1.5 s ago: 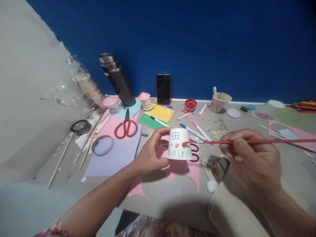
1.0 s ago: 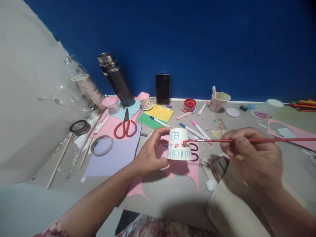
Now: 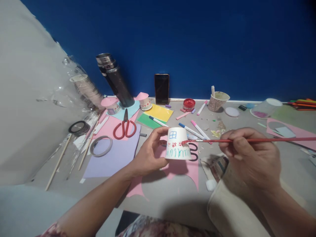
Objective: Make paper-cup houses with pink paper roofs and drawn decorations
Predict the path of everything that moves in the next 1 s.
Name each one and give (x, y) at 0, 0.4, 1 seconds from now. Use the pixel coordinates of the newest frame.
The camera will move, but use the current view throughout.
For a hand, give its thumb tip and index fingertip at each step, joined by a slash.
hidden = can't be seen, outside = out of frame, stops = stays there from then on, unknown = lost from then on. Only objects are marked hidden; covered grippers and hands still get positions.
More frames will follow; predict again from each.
right hand: (232, 135)/(232, 140) (230, 137)/(231, 141) (237, 131)/(236, 136)

